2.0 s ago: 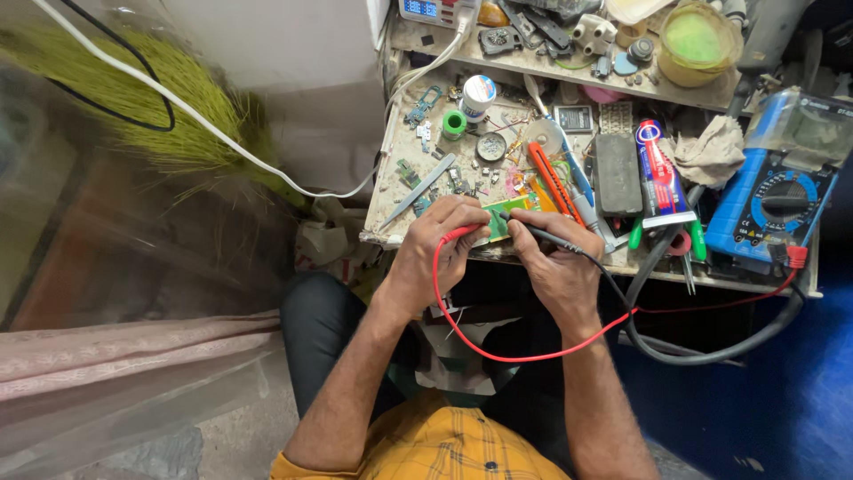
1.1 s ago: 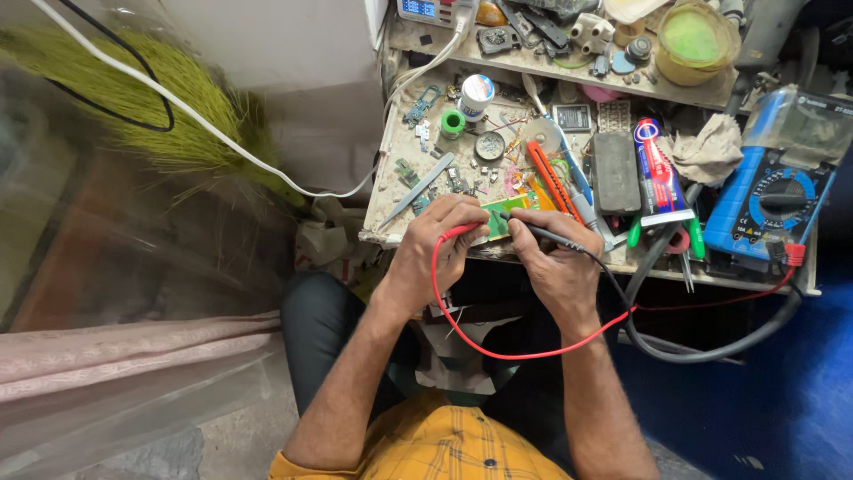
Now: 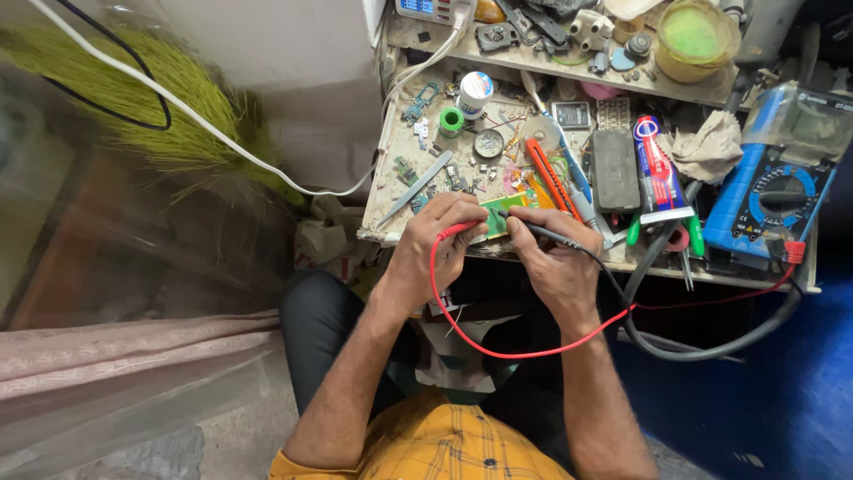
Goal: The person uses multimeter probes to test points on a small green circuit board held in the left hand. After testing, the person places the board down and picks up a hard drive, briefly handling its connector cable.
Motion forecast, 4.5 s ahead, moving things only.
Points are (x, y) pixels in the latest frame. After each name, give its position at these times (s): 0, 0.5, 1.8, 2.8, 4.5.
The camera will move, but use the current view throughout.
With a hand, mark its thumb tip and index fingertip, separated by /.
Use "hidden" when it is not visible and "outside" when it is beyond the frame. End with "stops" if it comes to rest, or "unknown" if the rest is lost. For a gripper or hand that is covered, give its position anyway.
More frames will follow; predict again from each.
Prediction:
black multimeter probe: (542, 232) (543, 234) (558, 230) (560, 239) (559, 237)
right hand: (512, 223)/(515, 208) (512, 223)/(515, 210) (528, 221)/(529, 214) (529, 228)/(530, 225) (526, 228)/(527, 224)

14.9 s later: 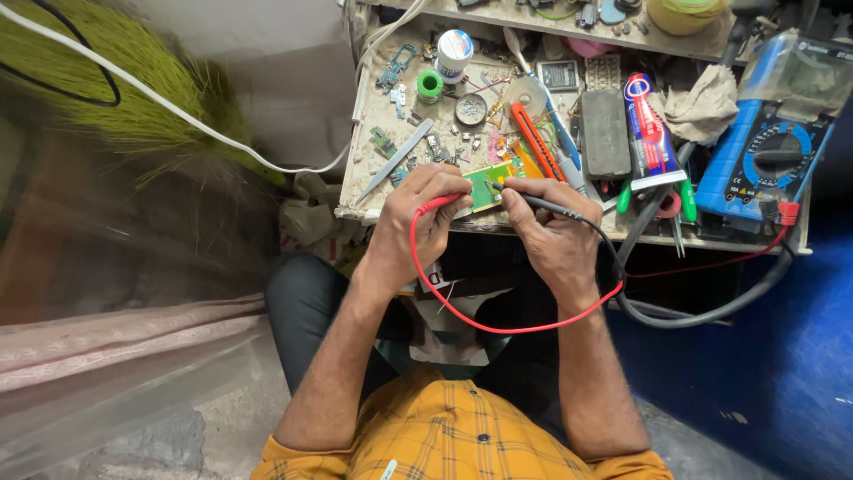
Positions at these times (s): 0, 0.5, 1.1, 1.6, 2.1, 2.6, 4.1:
black multimeter probe: (540, 201) (539, 202) (540, 203) (545, 202) (545, 204) (543, 205) (545, 180)
right hand: (505, 194)/(509, 181) (504, 195)/(509, 181) (504, 195)/(508, 183) (511, 193)/(515, 181) (510, 193)/(511, 184) (508, 192)/(510, 185) (510, 174)/(510, 173)

